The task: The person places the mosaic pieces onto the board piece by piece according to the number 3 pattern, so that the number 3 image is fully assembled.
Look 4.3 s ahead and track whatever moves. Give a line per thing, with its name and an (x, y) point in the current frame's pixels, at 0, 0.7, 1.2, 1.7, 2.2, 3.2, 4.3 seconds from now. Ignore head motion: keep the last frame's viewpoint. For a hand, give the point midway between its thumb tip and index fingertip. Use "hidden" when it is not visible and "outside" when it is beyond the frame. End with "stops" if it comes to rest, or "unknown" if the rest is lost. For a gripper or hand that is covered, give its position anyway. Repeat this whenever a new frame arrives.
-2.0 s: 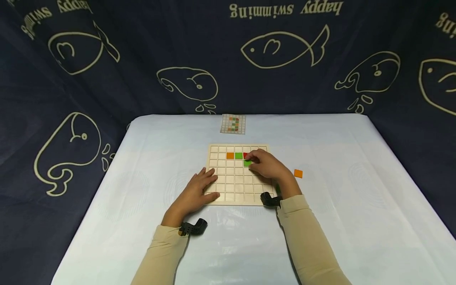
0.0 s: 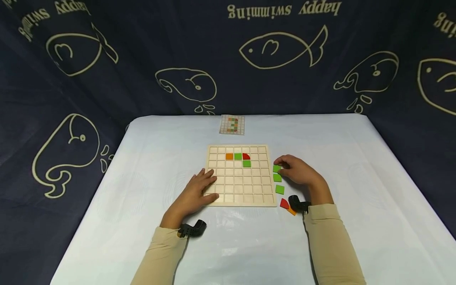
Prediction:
green square tile: (276, 169) (277, 167) (277, 166) (273, 164) (262, 165) (243, 169) (239, 171)
right hand: (279, 168) (279, 167) (280, 167) (275, 165) (264, 165) (244, 169) (240, 171)

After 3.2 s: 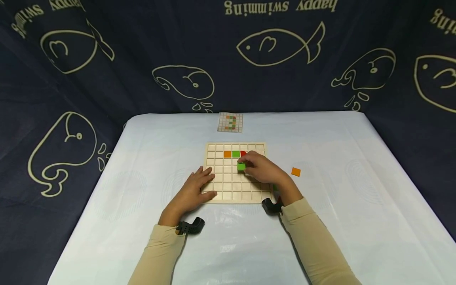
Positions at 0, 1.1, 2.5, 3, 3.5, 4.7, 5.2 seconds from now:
right hand: (242, 166) (238, 169) (264, 165) (275, 173) stops

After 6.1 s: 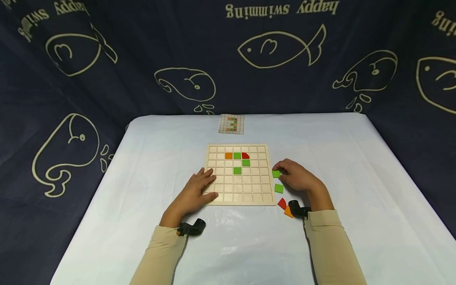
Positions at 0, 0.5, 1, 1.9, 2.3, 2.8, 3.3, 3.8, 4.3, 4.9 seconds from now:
green square tile: (276, 173) (277, 171) (265, 170) (248, 178) stops
right hand: (278, 175) (279, 173) (267, 171) (248, 178) (247, 179) (253, 173) (288, 169) (301, 175) stops

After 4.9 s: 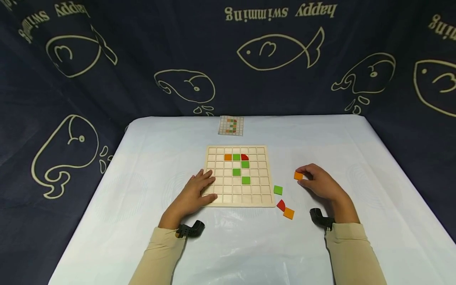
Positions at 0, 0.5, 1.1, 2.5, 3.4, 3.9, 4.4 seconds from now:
orange square tile: (299, 176) (298, 176) (292, 170) (252, 166) (246, 171) stops
right hand: (300, 178) (299, 178) (292, 171) (252, 168) (246, 173) stops

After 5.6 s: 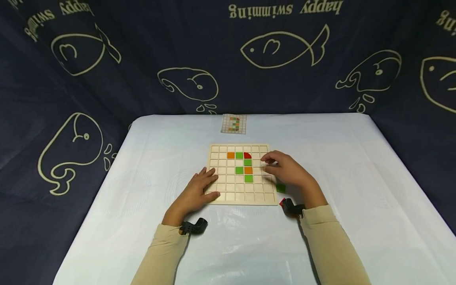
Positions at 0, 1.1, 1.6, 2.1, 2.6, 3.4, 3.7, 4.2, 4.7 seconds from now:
green square tile: (281, 188) (281, 188) (281, 188) (281, 187) (281, 187) (282, 184) (278, 181) (261, 180) (244, 185)
right hand: (264, 166) (283, 189) (282, 190) (283, 190) (282, 189) (283, 186) (279, 182) (261, 181) (245, 185)

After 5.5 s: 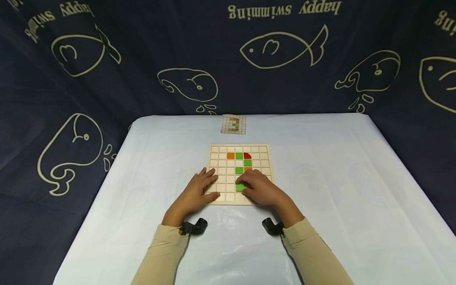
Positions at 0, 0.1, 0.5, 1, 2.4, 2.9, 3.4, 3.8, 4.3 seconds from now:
right hand: (241, 188) (240, 188) (240, 188) (242, 187) (289, 206) (292, 213) stops

